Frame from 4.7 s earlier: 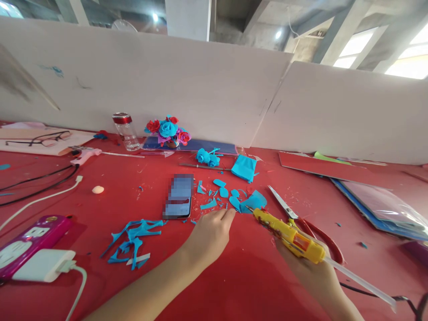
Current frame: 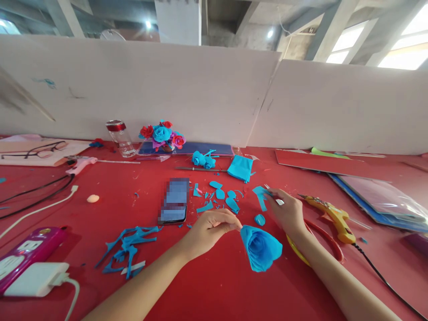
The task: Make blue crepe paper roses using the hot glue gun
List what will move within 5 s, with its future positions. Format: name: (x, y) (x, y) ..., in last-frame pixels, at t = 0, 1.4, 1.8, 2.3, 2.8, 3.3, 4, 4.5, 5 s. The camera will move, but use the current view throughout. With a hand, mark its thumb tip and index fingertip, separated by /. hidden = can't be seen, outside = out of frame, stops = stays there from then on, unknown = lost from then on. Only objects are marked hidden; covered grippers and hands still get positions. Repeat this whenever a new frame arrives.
blue paper rose on wire stem: (260, 247) (257, 231) (248, 205) (250, 209) (250, 211) (248, 210) (251, 215) (250, 218) (251, 219)
blue crepe paper petal piece: (260, 193) (263, 194) hidden hidden hidden hidden hidden (255, 204) (255, 204)
left hand: (240, 224)/(243, 235) (238, 222)/(241, 228) (235, 216)/(240, 220) (234, 214)/(238, 221) (224, 209)/(233, 211) stops
right hand: (267, 194)/(265, 193) (265, 196)/(263, 190) (265, 195)/(262, 192) (262, 201)/(253, 200) (263, 208)/(255, 202) (262, 205)/(254, 210) (261, 207)/(253, 205) (262, 210)/(257, 214) (259, 210)/(252, 213)

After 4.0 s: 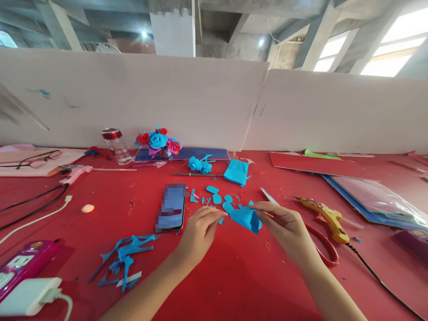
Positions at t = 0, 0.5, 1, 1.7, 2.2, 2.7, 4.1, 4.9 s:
blue paper rose on wire stem: (247, 219) (246, 223) (247, 223) (248, 230) (247, 229) (251, 237) (243, 212) (245, 207)
left hand: (218, 218)/(230, 217) (219, 216)/(230, 217) (219, 218)/(230, 218) (216, 220)/(231, 221) (215, 220)/(231, 221) (218, 221)/(233, 223) (212, 218)/(226, 214) (229, 222)/(233, 223)
right hand: (256, 211)/(249, 209) (256, 214)/(252, 218) (254, 214)/(247, 218) (254, 217)/(251, 226) (255, 219)/(247, 218) (252, 218)/(252, 226) (256, 213)/(253, 211) (258, 216)/(260, 217)

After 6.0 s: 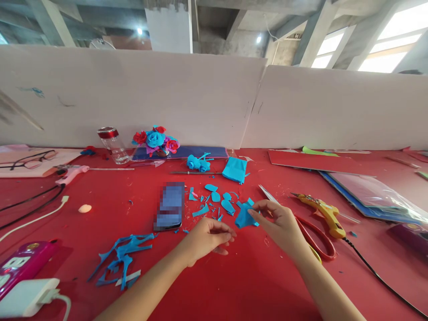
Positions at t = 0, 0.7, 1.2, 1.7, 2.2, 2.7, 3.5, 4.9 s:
blue paper rose on wire stem: (245, 216) (244, 219) (244, 220) (241, 214) (241, 214) (242, 209) stops
left hand: (234, 235)/(238, 237) (233, 237)/(236, 238) (230, 235)/(234, 238) (225, 228)/(233, 229) (228, 230)/(233, 233) (236, 230)/(237, 231) (238, 230)/(237, 229) (240, 231)/(238, 230)
right hand: (250, 210)/(251, 214) (248, 212)/(244, 214) (245, 213)/(247, 218) (246, 211)/(246, 217) (246, 212)/(246, 215) (252, 209)/(250, 206) (255, 208)/(253, 205) (255, 207)/(257, 210)

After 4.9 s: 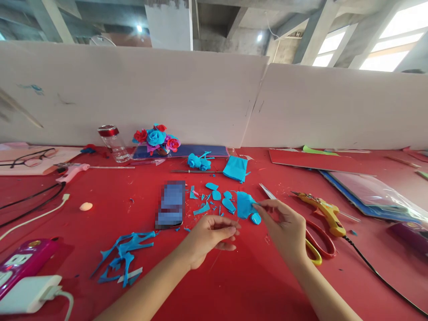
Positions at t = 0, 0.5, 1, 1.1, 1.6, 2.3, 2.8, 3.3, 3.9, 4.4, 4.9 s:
blue paper rose on wire stem: (245, 205) (245, 205) (245, 206) (246, 206) (245, 205) (234, 194) (244, 223) (215, 196) (230, 213) (230, 214) (236, 223)
left hand: (242, 229)/(239, 228) (241, 228)/(238, 229) (242, 230)/(239, 230) (241, 230)/(239, 230) (241, 228)/(239, 228) (233, 217)/(236, 222) (227, 215)/(235, 224) (224, 209)/(229, 211) (204, 195)/(213, 196) (218, 208)/(225, 207) (222, 215)/(225, 213)
right hand: (257, 206)/(258, 208) (257, 207)/(257, 209) (255, 208)/(253, 208) (255, 207)/(253, 208) (257, 207)/(257, 211) (248, 213)/(243, 214) (268, 225)/(255, 205) (222, 219)/(219, 226) (239, 207)/(235, 217) (240, 207)/(232, 211) (239, 207)/(229, 203)

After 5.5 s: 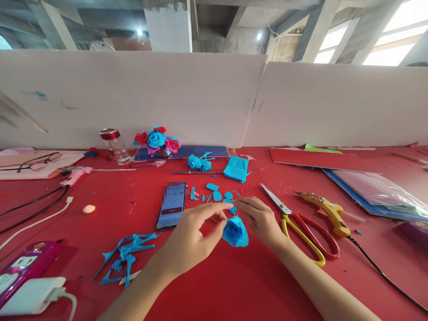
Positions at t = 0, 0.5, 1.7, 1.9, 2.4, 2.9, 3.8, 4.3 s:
blue paper rose on wire stem: (235, 232) (230, 236) (231, 242) (231, 241) (229, 238) (231, 240) stops
left hand: (224, 221)/(234, 212) (223, 231)/(227, 239) (228, 231)/(234, 235) (228, 231)/(236, 232) (229, 227)/(236, 223) (228, 226)/(235, 223) (230, 228)/(232, 236) (231, 226)/(232, 234)
right hand: (242, 210)/(230, 205) (243, 209)/(230, 205) (239, 235)/(233, 238) (241, 236)/(233, 240) (242, 233)/(236, 233) (243, 234)/(238, 234) (247, 235)/(242, 235) (246, 234)/(243, 234)

